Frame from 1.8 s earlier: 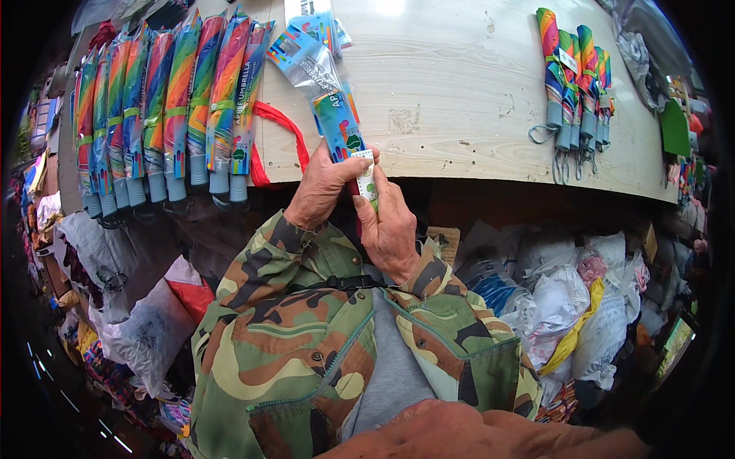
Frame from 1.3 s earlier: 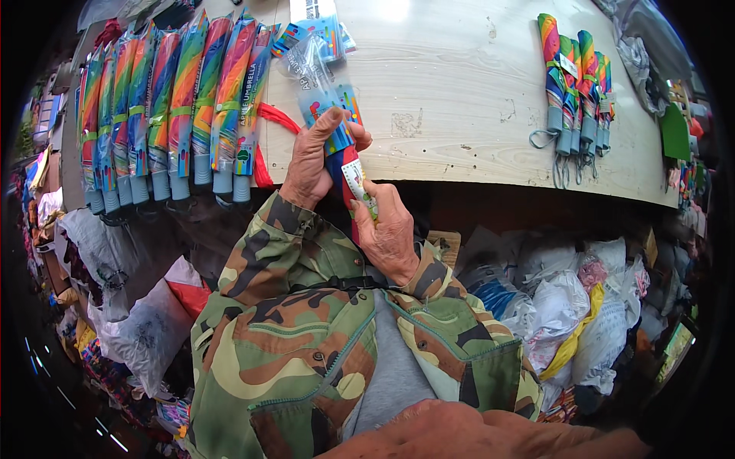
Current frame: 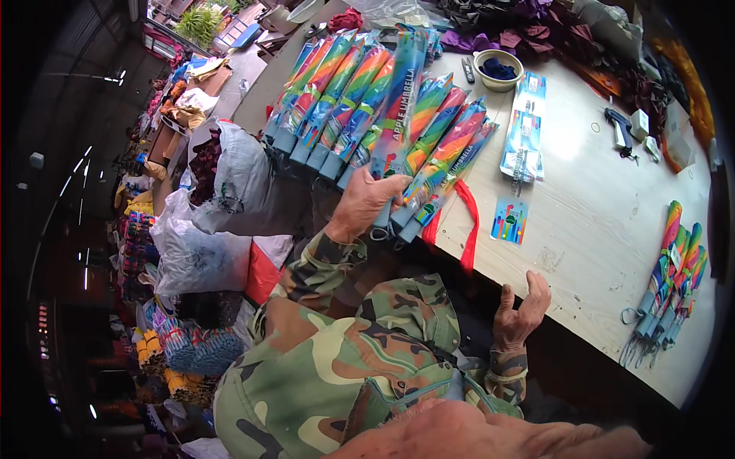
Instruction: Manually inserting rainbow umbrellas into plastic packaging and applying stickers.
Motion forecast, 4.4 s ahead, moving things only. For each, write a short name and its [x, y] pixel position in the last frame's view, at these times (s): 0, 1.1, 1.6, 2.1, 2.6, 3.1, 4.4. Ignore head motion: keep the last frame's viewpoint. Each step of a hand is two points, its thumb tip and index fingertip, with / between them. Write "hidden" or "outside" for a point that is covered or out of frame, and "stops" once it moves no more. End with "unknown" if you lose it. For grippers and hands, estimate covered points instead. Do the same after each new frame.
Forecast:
folded rainbow umbrella: [664, 258] [664, 258] [654, 252] [552, 283] [555, 305] [566, 286] [539, 314]
right hand: [506, 285]/[531, 273] [632, 303]/[648, 308] [623, 286]/[627, 302] [490, 334]/[481, 333] [607, 268]/[602, 250] [577, 251]/[581, 244] [514, 321]/[528, 314]

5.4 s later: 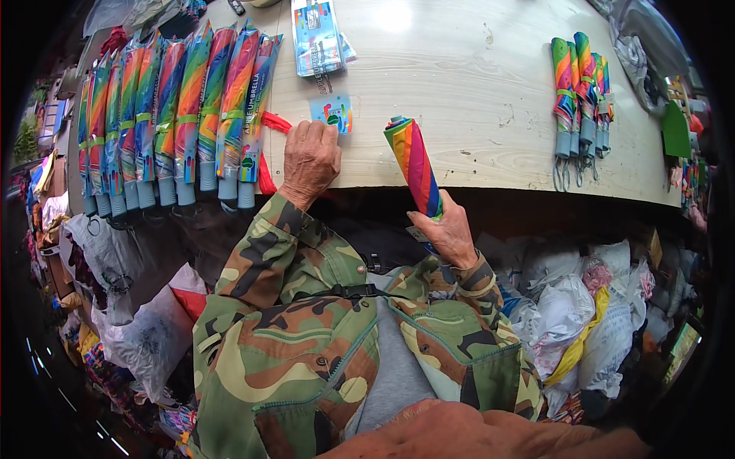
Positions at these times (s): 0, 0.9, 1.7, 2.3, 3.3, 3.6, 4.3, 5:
folded rainbow umbrella: [426, 197] [421, 195] [426, 188] [408, 195] [376, 190] [367, 188] [361, 191] [353, 189]
printed clear plastic sleeve: [323, 80] [309, 95] [309, 104] [334, 75] [358, 94] [347, 100] [332, 110] [326, 106]
left hand: [330, 143]/[331, 130] [349, 141]/[355, 145] [350, 142]/[351, 135] [359, 127]/[326, 114] [390, 165]/[391, 164] [379, 161]/[381, 164] [365, 212]/[368, 154] [363, 185]/[361, 157]
right hand: [411, 214]/[425, 202] [420, 215]/[429, 170] [441, 203]/[418, 175] [420, 214]/[416, 183] [384, 199]/[372, 188] [368, 228]/[383, 194] [398, 198]/[394, 191] [360, 222]/[373, 193]

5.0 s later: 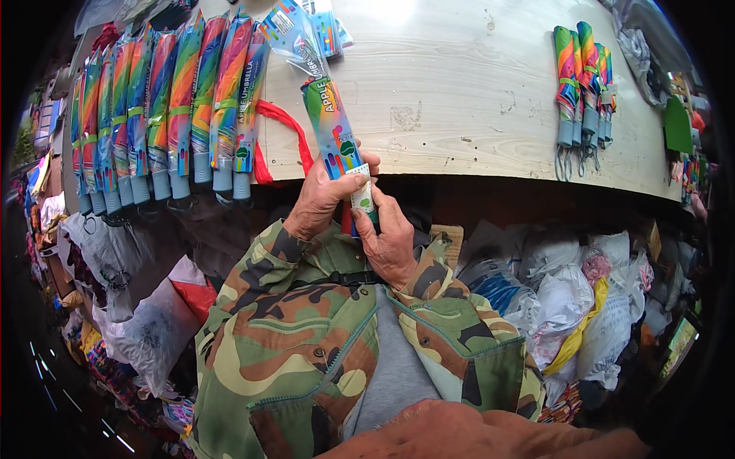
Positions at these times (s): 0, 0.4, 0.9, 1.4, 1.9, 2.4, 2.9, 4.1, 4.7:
folded rainbow umbrella: [349, 178] [337, 180] [314, 144] [314, 96] [153, 98] stops
printed clear plastic sleeve: [320, 92] [295, 84] [289, 80] [307, 73] [153, 81] [157, 89] stops
folded rainbow umbrella: hidden hidden hidden hidden hidden hidden [584, 91] [387, 113] [435, 161]
left hand: [361, 174]/[358, 145] [292, 123]/[337, 126] [331, 118]/[347, 121] [364, 154]/[377, 165] [189, 127]/[171, 149] [161, 141]/[135, 160] [290, 133]/[262, 118] [399, 131]/[407, 144] [412, 214]/[407, 176]
right hand: [357, 211]/[371, 181] [349, 212]/[360, 180] [357, 194]/[372, 162] [336, 206]/[378, 141] [465, 149]/[490, 136] [583, 109]/[611, 116] [575, 95]/[596, 95] [394, 172]/[402, 147] [495, 97]/[469, 64]

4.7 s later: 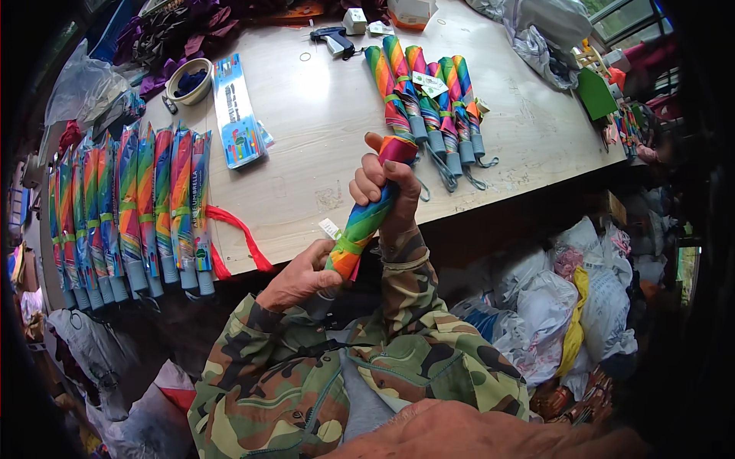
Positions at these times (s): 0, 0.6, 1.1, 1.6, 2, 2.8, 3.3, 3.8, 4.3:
folded rainbow umbrella: [359, 227] [366, 225] [318, 240] [334, 232] [337, 232] [358, 235] [359, 231] [348, 241] [328, 262]
printed clear plastic sleeve: [235, 110] [235, 110] [235, 110] [235, 110] [237, 111] [253, 153] [250, 151] stops
left hand: [352, 277]/[345, 247] [343, 280]/[320, 259] [285, 184]/[275, 194] [248, 163]/[245, 155] [248, 164]/[246, 161] [285, 195]/[286, 203] [286, 194]/[289, 204] [286, 190]/[272, 189] [265, 196]/[290, 188]
right hand: [392, 157]/[366, 136] [349, 189]/[349, 181] [315, 263]/[314, 247] [325, 250]/[328, 245] [326, 247]/[329, 243] [360, 252]/[356, 210] [372, 241]/[348, 217] [361, 252]/[347, 225] [330, 279]/[321, 244]

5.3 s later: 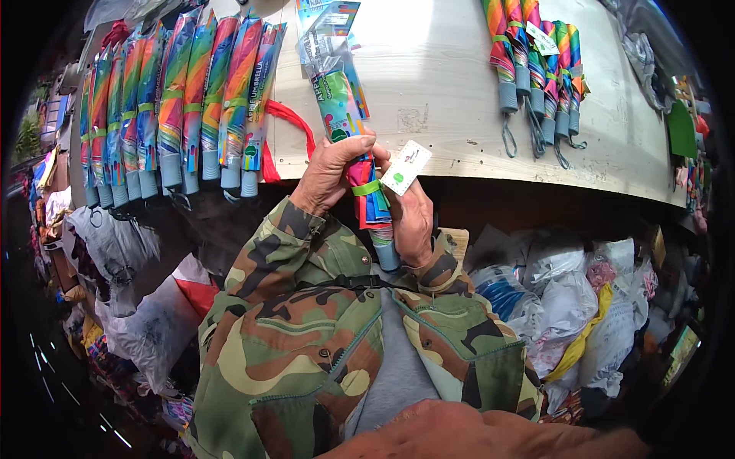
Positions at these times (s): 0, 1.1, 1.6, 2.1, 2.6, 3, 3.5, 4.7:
folded rainbow umbrella: [363, 178] [344, 175] [337, 167] [332, 173] [340, 169] [336, 174] [326, 161] [166, 109]
printed clear plastic sleeve: [333, 80] [300, 84] [302, 94] [292, 88] [305, 96] [299, 93] [282, 70] [166, 87]
left hand: [366, 139]/[371, 134] [325, 117]/[343, 121] [339, 162]/[360, 132] [322, 130]/[336, 119] [354, 172]/[360, 142] [334, 142]/[345, 132] [331, 129]/[343, 124] [197, 134]/[193, 147]
right hand: [403, 179]/[386, 159] [349, 197]/[362, 159] [345, 192]/[363, 151] [336, 202]/[356, 155] [340, 196]/[366, 155] [338, 201]/[350, 170] [345, 213]/[367, 156] [366, 151]/[401, 108]

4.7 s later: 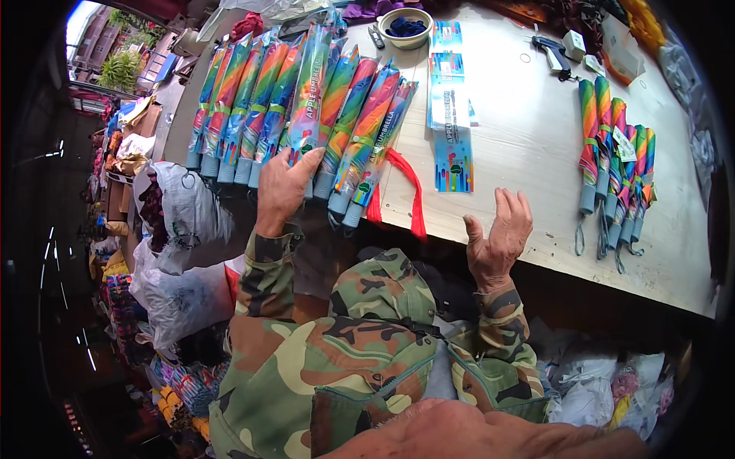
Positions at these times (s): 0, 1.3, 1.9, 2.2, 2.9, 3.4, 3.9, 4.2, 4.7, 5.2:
printed clear plastic sleeve: [309, 101] [322, 107] stops
folded rainbow umbrella: [589, 145] [490, 225] [499, 221] [506, 245] [498, 257] [503, 258] [496, 257] [498, 257] [489, 258] [489, 266]
printed clear plastic sleeve: [451, 124] [451, 124] [451, 124] [451, 124] [449, 122] [447, 121] [450, 126] [449, 130] [446, 134] [432, 153]
left hand: [321, 152]/[309, 162] [470, 260]/[471, 247] [465, 259]/[464, 236] [479, 269]/[467, 237] [455, 190]/[446, 176] [440, 184]/[440, 180] [450, 196]/[451, 189] [450, 197]/[448, 191] [452, 204]/[453, 196] [451, 203]/[454, 204]
right hand: [463, 219]/[499, 190] [553, 209]/[532, 201] [528, 174]/[528, 164] [487, 228]/[488, 213] [481, 263]/[498, 254] [485, 262]/[502, 249] [484, 264]/[503, 236] [486, 265]/[506, 235] [479, 264]/[502, 224] [487, 276]/[490, 241]

